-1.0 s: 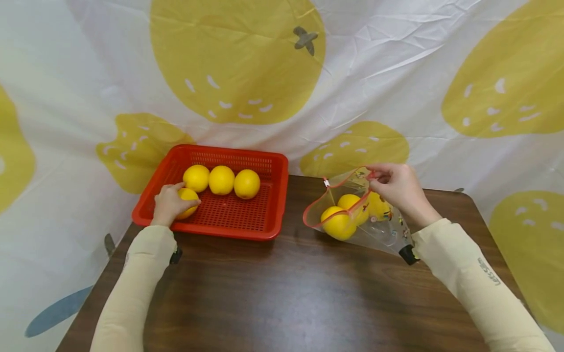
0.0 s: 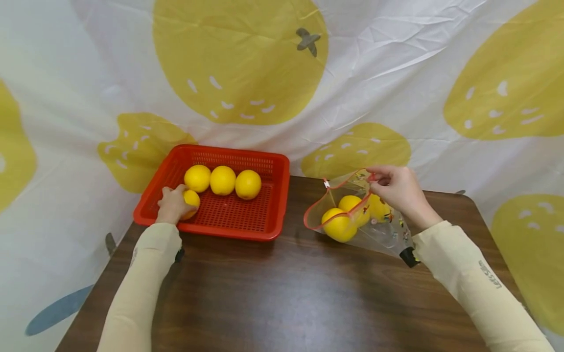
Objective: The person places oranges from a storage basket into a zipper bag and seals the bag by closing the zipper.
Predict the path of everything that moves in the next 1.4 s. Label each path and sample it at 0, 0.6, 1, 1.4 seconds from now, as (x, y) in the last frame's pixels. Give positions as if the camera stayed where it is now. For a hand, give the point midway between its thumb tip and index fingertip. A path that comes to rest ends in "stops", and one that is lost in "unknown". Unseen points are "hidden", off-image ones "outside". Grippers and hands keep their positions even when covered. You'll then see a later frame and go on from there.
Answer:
yellow orange: (188, 203) (190, 204) (196, 198) (228, 187)
left hand: (200, 196) (201, 194) (205, 188) (235, 180)

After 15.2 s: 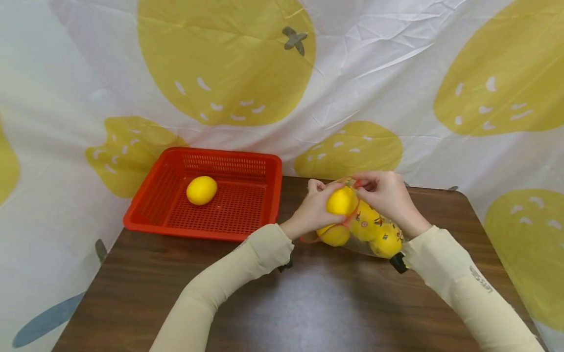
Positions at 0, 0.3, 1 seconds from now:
yellow orange: (342, 201) (339, 199) (330, 198)
left hand: (345, 198) (343, 191) (263, 165)

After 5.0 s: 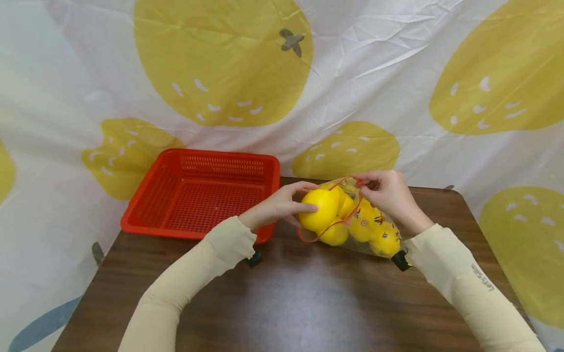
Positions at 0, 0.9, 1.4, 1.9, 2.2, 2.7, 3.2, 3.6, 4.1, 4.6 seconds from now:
yellow orange: (334, 195) (334, 195) (334, 195) (324, 211) (324, 222) (321, 218) (330, 207) stops
yellow orange: (318, 210) (339, 198) (352, 200) (359, 201) (351, 204) (354, 208) (367, 211) (367, 211) hidden hidden
clear zipper bag with red seal: (353, 218) (353, 218) (352, 217) (346, 219) (332, 219) (330, 219) (337, 216) stops
left hand: (320, 197) (340, 189) (313, 191) (317, 200) (315, 188) (305, 181) (299, 178) stops
right hand: (355, 183) (351, 182) (359, 180) (381, 171) (375, 186) (387, 208) (396, 197) (375, 182) (297, 177) (311, 177)

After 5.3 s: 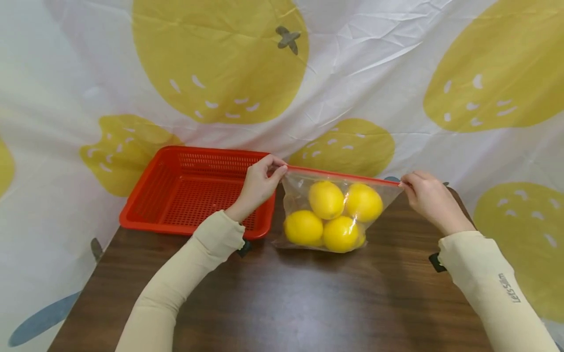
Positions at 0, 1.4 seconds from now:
yellow orange: (363, 202) (360, 229)
left hand: (291, 168) (319, 142)
right hand: (396, 185) (340, 174)

